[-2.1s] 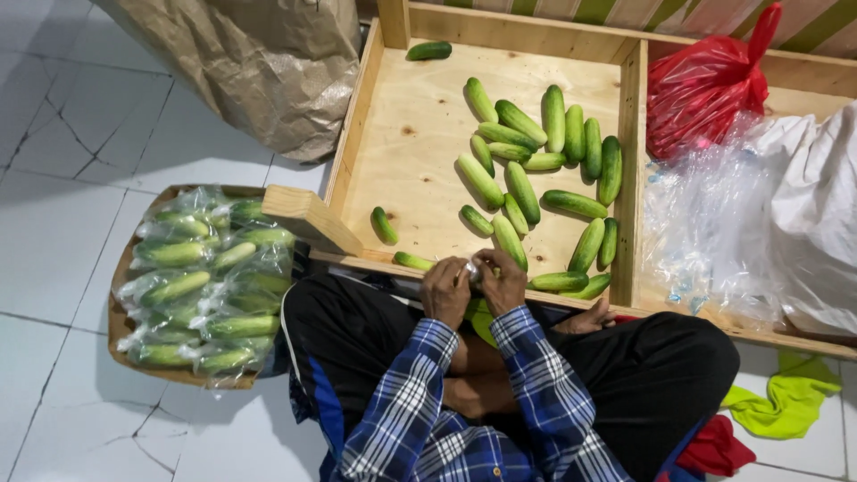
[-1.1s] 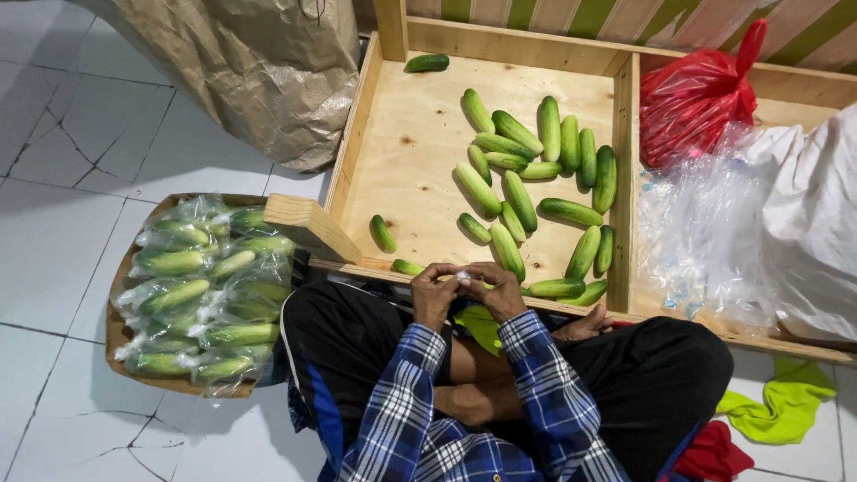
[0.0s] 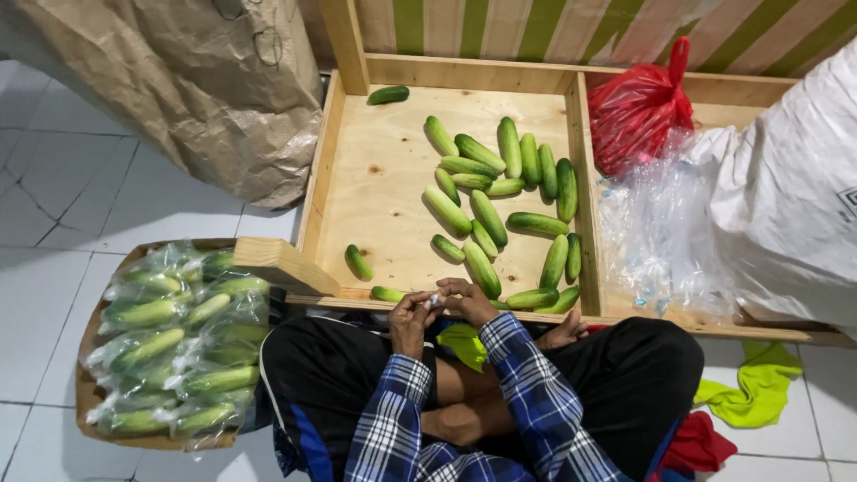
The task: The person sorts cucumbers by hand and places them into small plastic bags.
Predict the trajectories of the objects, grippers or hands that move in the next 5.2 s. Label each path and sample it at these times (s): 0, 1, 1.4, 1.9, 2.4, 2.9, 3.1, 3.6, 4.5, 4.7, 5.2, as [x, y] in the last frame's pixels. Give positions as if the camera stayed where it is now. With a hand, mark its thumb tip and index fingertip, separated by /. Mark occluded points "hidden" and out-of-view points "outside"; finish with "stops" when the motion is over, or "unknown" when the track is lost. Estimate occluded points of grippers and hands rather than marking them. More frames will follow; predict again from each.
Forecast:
cucumber in a tied clear bag: [437, 303] [435, 303] [434, 303] [432, 302] [431, 304] [434, 306] [431, 308] [396, 305] [198, 326] [205, 322] [211, 293]
left hand: [433, 301]/[434, 295] [434, 302]/[429, 299] [427, 301]/[427, 302] [431, 305]/[428, 309] [427, 309]/[424, 312] [430, 300]/[429, 302] [431, 303]/[432, 302] [380, 303]/[382, 306] [184, 315]/[182, 319] [189, 299]/[186, 304] [185, 307]/[177, 304]
right hand: [436, 296]/[437, 298] [433, 298]/[434, 298] [429, 299]/[429, 297] [432, 301]/[434, 298] [434, 304]/[435, 305] [438, 300]/[440, 296] [441, 312]/[438, 278] [430, 302]/[431, 278] [234, 337]/[221, 294] [256, 343]/[254, 329] [248, 332]/[273, 335]

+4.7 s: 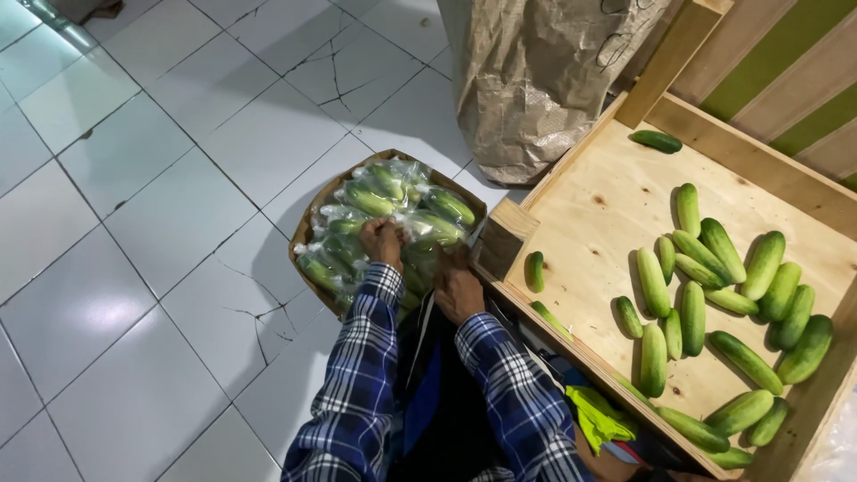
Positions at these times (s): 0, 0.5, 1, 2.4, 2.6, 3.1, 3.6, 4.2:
cucumber in a tied clear bag: [420, 249] [430, 226] [502, 259] stops
pale green cucumber: [731, 301] [731, 301] [731, 301] [731, 301] hidden hidden hidden [692, 345]
dark green cucumber: [745, 363] [745, 363] [745, 363] [745, 363] [745, 363] [745, 363] [751, 383] [767, 379]
green cucumber: [692, 319] [692, 319] [692, 319] hidden hidden hidden hidden [716, 333]
light green cucumber: [652, 360] [652, 360] [652, 360] [652, 360] [652, 360] [652, 360] [652, 360] [688, 372]
left hand: [397, 217]/[392, 219] [383, 218]/[380, 213] [441, 264]/[440, 257] [696, 338]/[720, 317] [693, 338]/[722, 310] [693, 329]/[705, 317] [674, 338]/[689, 327] [666, 327]/[665, 314]
right hand: [431, 286]/[434, 274] [424, 272]/[436, 286] [469, 305]/[480, 286] [710, 326]/[719, 311] [711, 332]/[722, 308] [705, 330]/[707, 319] [675, 351]/[691, 323] [681, 356]/[707, 349]

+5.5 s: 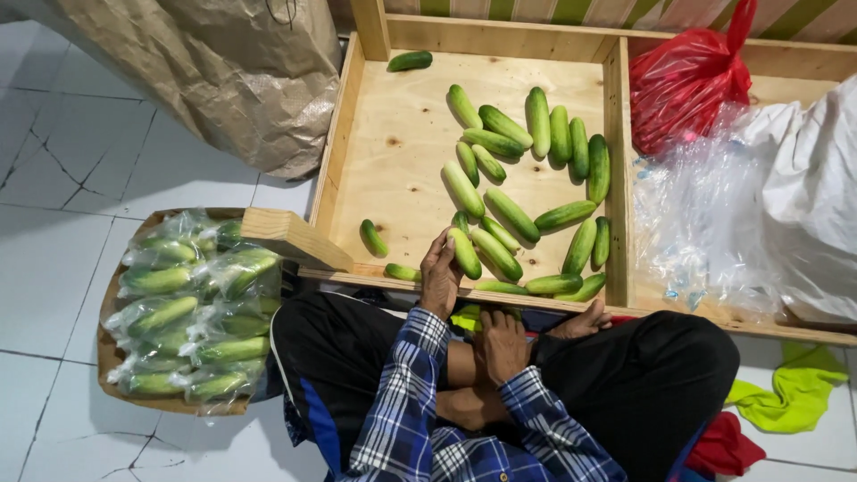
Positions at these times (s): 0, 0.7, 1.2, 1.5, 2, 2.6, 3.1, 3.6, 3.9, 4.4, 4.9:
pale green cucumber: [465, 252] [450, 257] [477, 271] [491, 297] [494, 302] [492, 300] [489, 300] [495, 306] [491, 297] [488, 293] [492, 290]
neon yellow-green cloth: [471, 319] [474, 330] [484, 322] [508, 268] [523, 273] [505, 296] [503, 291] [512, 280] [492, 322] [486, 333] [498, 306]
left hand: [453, 239]/[452, 227] [436, 239]/[448, 226] [462, 254]/[476, 242] [481, 271]/[493, 262] [479, 284]/[489, 266] [483, 281]/[493, 269] [475, 272]/[492, 272] [484, 273]/[498, 272] [468, 277]/[489, 267] [468, 277]/[485, 270] [466, 277]/[494, 271]
right hand: [481, 334]/[480, 312] [475, 324]/[477, 305] [488, 329]/[494, 311] [519, 264]/[521, 249] [531, 276]/[539, 257] [517, 305]/[524, 288] [515, 299]/[524, 280] [519, 286]/[526, 273] [506, 333]/[514, 315] [499, 350]/[505, 327] [508, 317]/[518, 298]

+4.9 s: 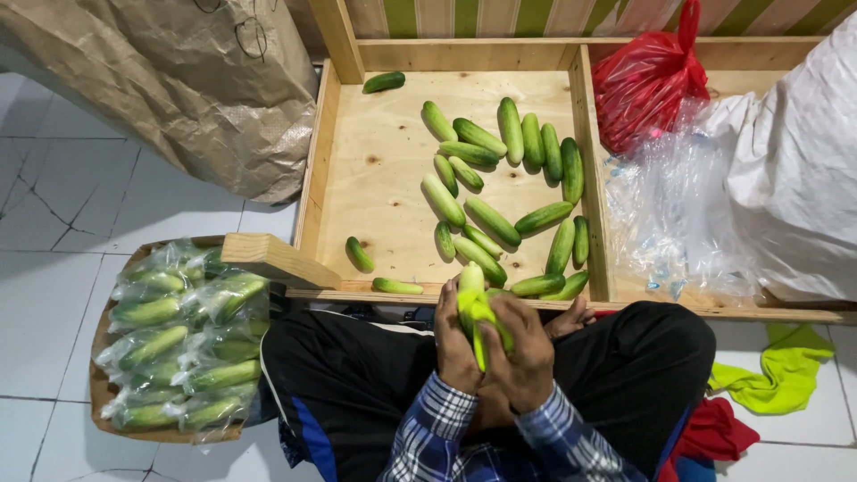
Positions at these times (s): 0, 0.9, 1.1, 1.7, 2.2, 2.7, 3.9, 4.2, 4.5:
pale green cucumber: [471, 297] [446, 304] [451, 302] [575, 243] [611, 228] [606, 227] [542, 256] [498, 266] [480, 283]
neon yellow-green cloth: [478, 312] [483, 310] [482, 328] [483, 338] stops
small clear plastic bag: hidden hidden hidden hidden hidden hidden [581, 232] [555, 226] [518, 248]
left hand: [446, 286]/[472, 279] [425, 284]/[446, 282] [429, 277]/[452, 276] [584, 222]/[581, 228] [634, 212]/[615, 216] [627, 225]/[612, 221] [555, 260]/[555, 237] [506, 245]/[505, 240] [488, 261]/[493, 260]
right hand: [486, 322]/[494, 302] [478, 319]/[481, 303] [479, 322]/[476, 313] [611, 244]/[614, 234] [602, 262]/[602, 250] [613, 248]/[613, 245] [592, 214]/[593, 207] [568, 227]/[570, 222] [527, 262]/[521, 245]

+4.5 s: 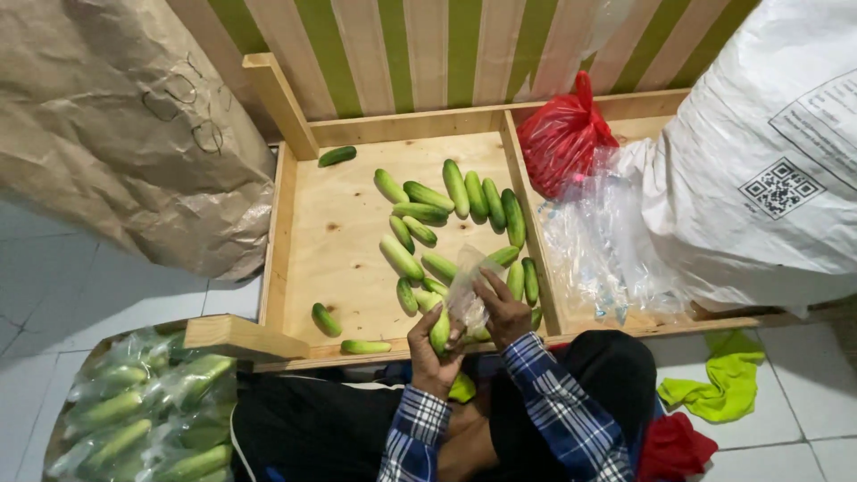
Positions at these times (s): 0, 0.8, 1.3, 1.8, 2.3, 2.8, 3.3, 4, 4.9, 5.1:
pale green cucumber: [438, 325] [410, 352] [404, 353] [404, 346] [404, 344] [404, 348] [404, 347] [455, 329] stops
small clear plastic bag: [470, 288] [436, 299] [439, 317] [439, 322] [444, 313] [431, 312] [436, 311] [437, 309] [458, 317] [456, 320]
left hand: [443, 304]/[448, 302] [421, 333]/[421, 327] [431, 341]/[419, 330] [433, 337]/[418, 329] [433, 337]/[422, 333] [428, 328]/[418, 331] [425, 328]/[417, 331] [413, 324]/[414, 317] [449, 307]/[451, 306] [449, 299]/[448, 300]
right hand: [482, 300]/[473, 285] [456, 341]/[452, 304] [446, 348]/[455, 312] [442, 351]/[443, 317] [469, 313]/[465, 308] [442, 343]/[454, 311] [426, 375]/[421, 353] [471, 352]/[471, 329] [466, 318]/[470, 297] [463, 312]/[459, 290]

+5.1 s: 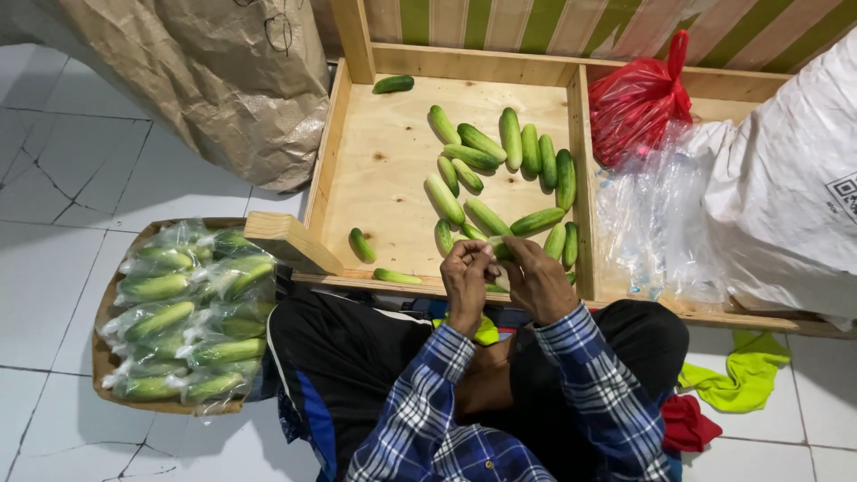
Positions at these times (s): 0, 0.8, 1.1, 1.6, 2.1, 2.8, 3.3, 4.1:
pale green cucumber: [495, 273] [484, 261] [487, 259] [473, 250] [474, 253] [471, 253] [473, 256] [479, 261]
small clear plastic bag: [494, 268] [478, 252] [487, 249] [479, 241] [481, 243] [480, 242] [479, 248] [483, 255]
left hand: [490, 247]/[489, 248] [455, 250]/[450, 237] [470, 233]/[473, 225] [466, 232]/[468, 225] [461, 230]/[471, 221] [458, 226]/[472, 226] [468, 235]/[469, 228] [483, 230]/[482, 227]
right hand: [502, 262]/[503, 239] [494, 246]/[493, 251] [498, 242]/[497, 246] [509, 238]/[508, 241] [503, 235]/[505, 212] [506, 232]/[507, 212] [501, 232]/[505, 224] [497, 239]/[498, 228]

